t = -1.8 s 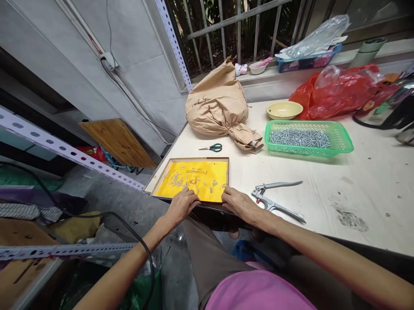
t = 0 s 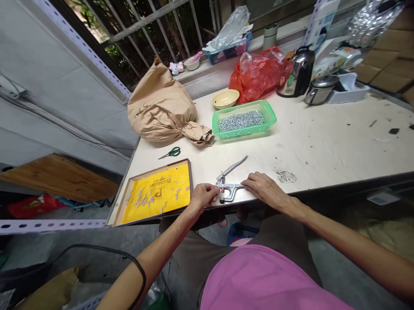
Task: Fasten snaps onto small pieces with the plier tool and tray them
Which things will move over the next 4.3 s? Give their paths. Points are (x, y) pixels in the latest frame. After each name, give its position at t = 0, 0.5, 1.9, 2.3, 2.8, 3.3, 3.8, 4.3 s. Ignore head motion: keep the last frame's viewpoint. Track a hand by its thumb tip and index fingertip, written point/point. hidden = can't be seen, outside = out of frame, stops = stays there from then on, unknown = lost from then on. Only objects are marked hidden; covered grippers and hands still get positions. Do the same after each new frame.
silver snap pliers: (233, 184) (233, 184) (232, 184) (240, 181) (243, 180) (241, 178) (227, 182) (233, 173)
left hand: (220, 189)/(219, 194) (227, 191)/(222, 197) (229, 193)/(221, 200) (238, 190)/(240, 177) (242, 187)/(243, 174) (242, 184)/(242, 174) (261, 202)/(258, 186) (256, 222)/(260, 213)
right hand: (246, 187)/(242, 187) (248, 186)/(245, 186) (243, 187)/(239, 175) (243, 186)/(237, 172) (249, 185)/(249, 176) (247, 183)/(246, 174) (241, 165)/(242, 165) (220, 195)/(224, 195)

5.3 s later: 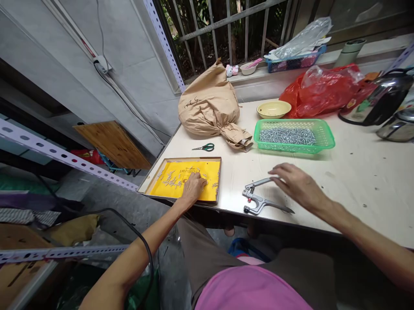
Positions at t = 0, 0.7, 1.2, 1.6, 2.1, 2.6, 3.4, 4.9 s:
silver snap pliers: (261, 197) (262, 195) (265, 193) (265, 193) (264, 193) (265, 193) (263, 194) (262, 183)
small metal snap piece: hidden (244, 193) (255, 200) (254, 202) (254, 203) (254, 203) (253, 202) hidden
left hand: (205, 183)/(206, 186) (244, 194)/(242, 195) (259, 199)/(252, 202) (257, 202)/(251, 205) (258, 202)/(253, 204) (256, 203)/(253, 205) (257, 200)/(251, 204) (280, 203)/(283, 199)
right hand: (275, 178)/(269, 174) (272, 199)/(270, 200) (276, 197)/(275, 199) (276, 200)/(275, 199) (276, 198)/(274, 198) (273, 202)/(271, 181) (275, 199)/(271, 184) (284, 185)/(283, 183)

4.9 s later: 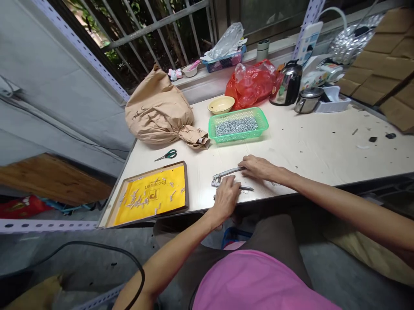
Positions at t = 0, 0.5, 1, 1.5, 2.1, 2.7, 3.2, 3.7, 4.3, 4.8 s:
silver snap pliers: (224, 177) (227, 175) (219, 192) (219, 189) (219, 189) (219, 189) (219, 189) (219, 189) (220, 191) (226, 184)
left hand: (240, 190)/(242, 185) (249, 215)/(250, 206) (165, 202)/(168, 204) (168, 200)/(170, 202) (162, 199)/(161, 202) (163, 201)/(161, 201) (162, 204)/(163, 206) (159, 199)/(162, 199) (164, 199)/(168, 201) (211, 191)/(209, 194)
right hand: (241, 172)/(241, 170) (219, 192)/(219, 193) (209, 184)/(208, 184) (215, 134)/(212, 127) (159, 196)/(161, 198) (157, 197)/(160, 200) (160, 199)/(162, 205) (190, 189)/(185, 188) (232, 196)/(227, 190) (238, 186)/(235, 185)

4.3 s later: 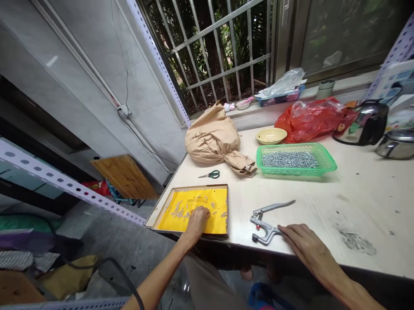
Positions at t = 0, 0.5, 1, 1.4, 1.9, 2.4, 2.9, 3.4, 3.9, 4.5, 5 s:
silver snap pliers: (269, 226) (279, 220) (282, 221) (282, 221) (284, 222) (282, 222) (298, 222) (303, 224) (298, 220) (283, 216) (273, 222)
small metal snap piece: hidden (258, 224) (269, 228) (269, 230) (270, 232) (268, 233) hidden hidden hidden hidden hidden
left hand: (207, 214)/(210, 218) (263, 223)/(258, 225) (274, 226)/(267, 233) (278, 233)/(268, 237) (279, 235)/(269, 238) (279, 235)/(267, 237) (292, 234)/(291, 218) (296, 230)/(293, 224) (283, 219)/(281, 206) (213, 211)/(214, 211) (215, 212)/(215, 212)
right hand: (286, 238)/(279, 229) (296, 228)/(290, 226) (298, 228)/(292, 226) (298, 228)/(293, 226) (294, 231)/(291, 217) (294, 231)/(289, 208) (300, 233)/(297, 217) (301, 230)/(301, 227) (298, 230)/(292, 210) (266, 234)/(269, 238) (261, 238)/(260, 242)

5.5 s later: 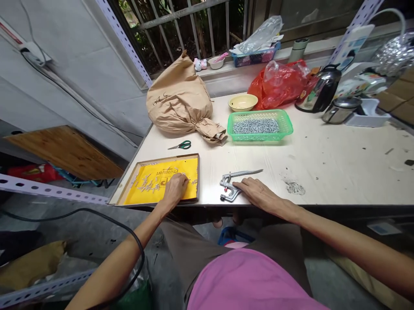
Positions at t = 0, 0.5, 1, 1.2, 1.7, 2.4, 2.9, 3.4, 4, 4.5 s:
silver snap pliers: (235, 185) (248, 167) (261, 154) (261, 154) (248, 169) (249, 175) (248, 177) (248, 183) stops
small metal snap piece: hidden hidden hidden hidden (210, 175) (230, 185) (230, 188) (231, 195) stops
left hand: (186, 180)/(187, 183) (186, 180)/(186, 183) (186, 178)/(187, 183) (186, 178)/(187, 183) (210, 176)/(209, 176) (234, 184)/(230, 187) (233, 187)/(228, 190) (235, 195)/(231, 197) (235, 196)/(231, 197) (236, 192)/(230, 194)
right hand: (243, 192)/(233, 186) (248, 178)/(240, 175) (234, 164)/(230, 167) (249, 136)/(244, 139) (254, 178)/(249, 179) (251, 183)/(247, 185) (250, 185)/(247, 186) (246, 169)/(244, 169) (243, 166)/(245, 168) (251, 191)/(253, 179)

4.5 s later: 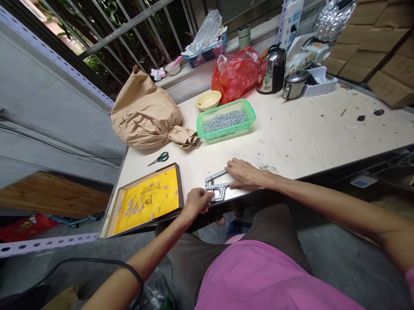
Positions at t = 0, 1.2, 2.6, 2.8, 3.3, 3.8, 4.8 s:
silver snap pliers: (220, 184) (217, 182) (208, 190) (206, 184) (209, 185) (214, 186) (220, 184)
small metal snap piece: hidden hidden (180, 193) (190, 190) (200, 189) (206, 193) (211, 196)
left hand: (215, 193)/(211, 196) (222, 188)/(219, 174) (179, 195)/(181, 194) (188, 192)/(190, 192) (200, 189)/(201, 190) (207, 191)/(205, 196) (216, 193)/(210, 200)
right hand: (230, 187)/(230, 175) (229, 188)/(225, 175) (220, 172)/(219, 174) (221, 168)/(221, 170) stops

